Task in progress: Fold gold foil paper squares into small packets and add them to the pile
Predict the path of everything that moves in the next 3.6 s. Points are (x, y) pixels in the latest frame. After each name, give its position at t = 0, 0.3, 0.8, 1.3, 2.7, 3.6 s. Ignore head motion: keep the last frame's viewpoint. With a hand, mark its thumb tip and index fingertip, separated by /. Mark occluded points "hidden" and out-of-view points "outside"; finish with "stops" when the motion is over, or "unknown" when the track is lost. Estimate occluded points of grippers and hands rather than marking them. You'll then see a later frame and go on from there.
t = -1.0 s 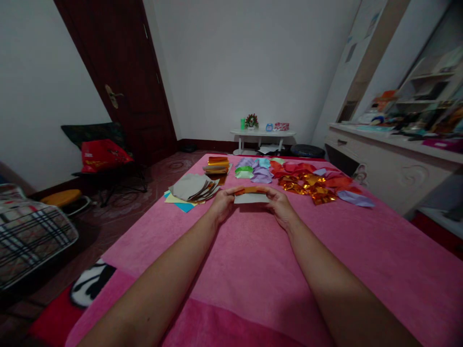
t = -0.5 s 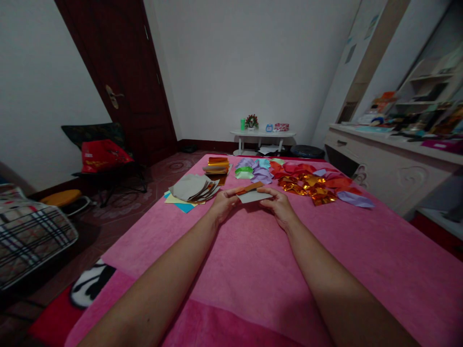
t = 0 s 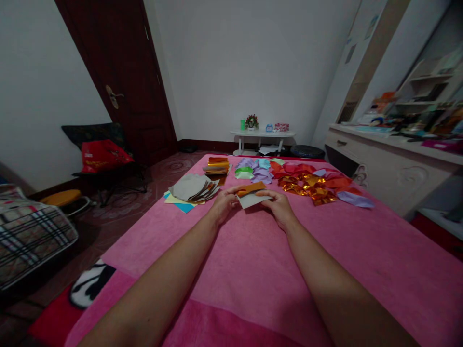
gold foil paper square: (252, 195) (252, 196) (251, 198) (248, 198) (251, 205) (252, 211)
left hand: (240, 201)/(246, 188) (244, 202)/(244, 186) (243, 190)/(247, 188) (245, 196)/(240, 194) (242, 232)/(252, 215) (243, 212)/(245, 217)
right hand: (261, 203)/(257, 194) (259, 203)/(255, 195) (258, 203)/(254, 196) (258, 202)/(256, 182) (259, 213)/(252, 211) (264, 216)/(267, 222)

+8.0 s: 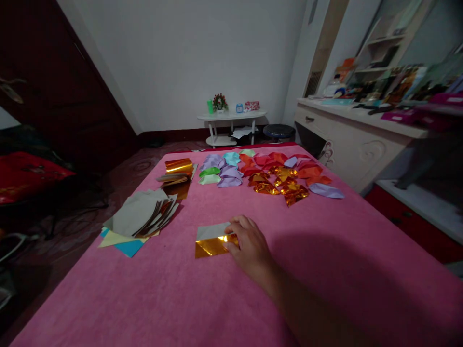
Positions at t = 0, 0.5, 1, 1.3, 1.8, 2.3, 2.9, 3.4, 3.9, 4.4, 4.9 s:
gold foil paper square: (216, 240) (216, 238) (217, 238) (216, 238) (218, 247) (215, 237) (218, 228) (216, 234) stops
right hand: (229, 241)/(226, 235) (229, 241)/(226, 235) (230, 240)/(228, 223) (231, 240)/(230, 217) (229, 242)/(225, 226) (228, 230)/(237, 242) (231, 229)/(241, 243) (239, 228)/(239, 225) (240, 252)/(232, 254) (231, 253)/(232, 254) (232, 251)/(229, 250)

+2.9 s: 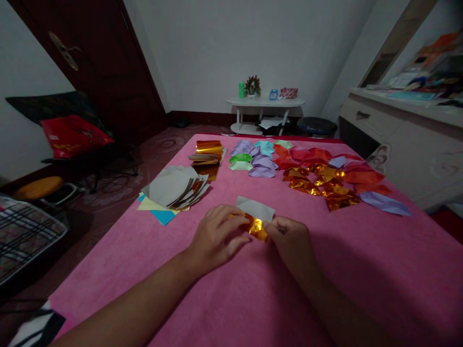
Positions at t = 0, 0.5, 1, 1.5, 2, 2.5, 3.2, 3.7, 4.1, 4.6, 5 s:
left hand: (246, 233)/(247, 219) (247, 238)/(250, 238) (248, 245)/(251, 242) (246, 236)/(245, 240) (247, 234)/(247, 234) (255, 244)/(253, 235) (254, 248)/(256, 244) (250, 245)/(260, 244) (255, 247)/(262, 245) stops
right hand: (266, 222)/(276, 239) (277, 223)/(277, 220) (272, 248)/(263, 247) (262, 247)/(263, 248) (263, 244)/(261, 243) (272, 233)/(261, 229) (267, 232)/(260, 234) (264, 229)/(262, 232) (262, 224)/(263, 214) (256, 224)/(260, 198) (256, 224)/(258, 202)

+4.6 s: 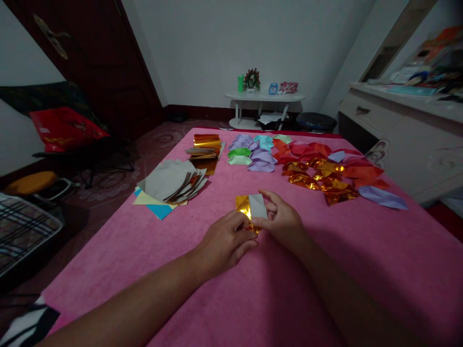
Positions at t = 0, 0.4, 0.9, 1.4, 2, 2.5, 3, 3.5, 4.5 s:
gold foil paper square: (251, 212) (255, 209) (266, 197) (252, 217) (238, 238) (247, 230) (249, 227) (250, 227) (250, 224)
left hand: (256, 244)/(258, 239) (256, 240)/(256, 238) (257, 215)/(254, 225) (236, 207)/(227, 223) (238, 214)/(232, 222) (258, 206)/(260, 210) (236, 240)/(247, 241) (236, 251)/(250, 245) (248, 251)/(251, 240)
right hand: (254, 218)/(258, 192) (254, 218)/(256, 196) (257, 208)/(267, 200) (266, 208)/(265, 205) (259, 225)/(254, 222) (260, 234)/(248, 238) (259, 242)/(254, 246) (262, 235)/(255, 236) (260, 235)/(257, 239)

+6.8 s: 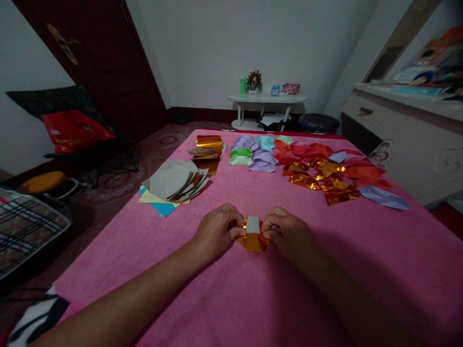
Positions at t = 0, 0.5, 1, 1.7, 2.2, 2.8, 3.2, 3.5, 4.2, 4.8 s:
gold foil paper square: (253, 234) (253, 238) (252, 247) (252, 251) (256, 236) (254, 216) (255, 213) (254, 214) (256, 213) (253, 221)
left hand: (244, 231)/(243, 228) (244, 235)/(241, 231) (238, 245)/(245, 246) (237, 260)/(244, 252) (247, 234)/(247, 239) (244, 218)/(235, 229) (241, 208)/(232, 220) (253, 221)/(251, 209) (243, 213)/(251, 211) (244, 217)/(238, 225)
right hand: (273, 232)/(267, 235) (270, 233)/(268, 235) (271, 244)/(265, 252) (273, 256)/(259, 254) (259, 243)/(261, 246) (262, 217)/(274, 233) (269, 209)/(279, 232) (268, 208)/(280, 232) (259, 216)/(267, 219) (263, 216)/(266, 222)

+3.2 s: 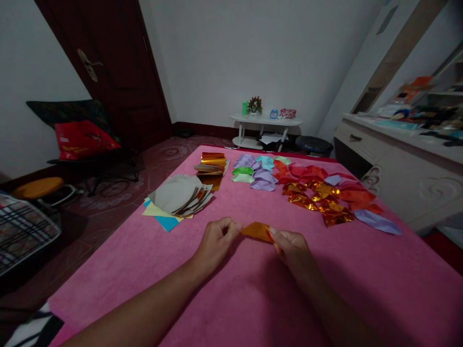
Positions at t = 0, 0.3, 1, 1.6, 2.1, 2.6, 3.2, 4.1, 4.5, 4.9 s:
gold foil paper square: (258, 231) (257, 232) (258, 232) (256, 239) stops
left hand: (245, 226)/(235, 238) (256, 239)/(254, 227) (246, 230)/(254, 229) (247, 235)/(240, 243) (247, 235)/(240, 247) (248, 232)/(239, 252) (246, 228)/(241, 249) (246, 227)/(243, 248) (242, 223)/(240, 242) (244, 227)/(239, 247)
right hand: (270, 227)/(280, 252) (270, 227)/(281, 252) (261, 234)/(268, 238) (265, 234)/(267, 241) (267, 232)/(274, 249) (268, 234)/(273, 252) (268, 235)/(276, 257) (270, 233)/(274, 254) (273, 233)/(277, 254) (267, 235)/(272, 254)

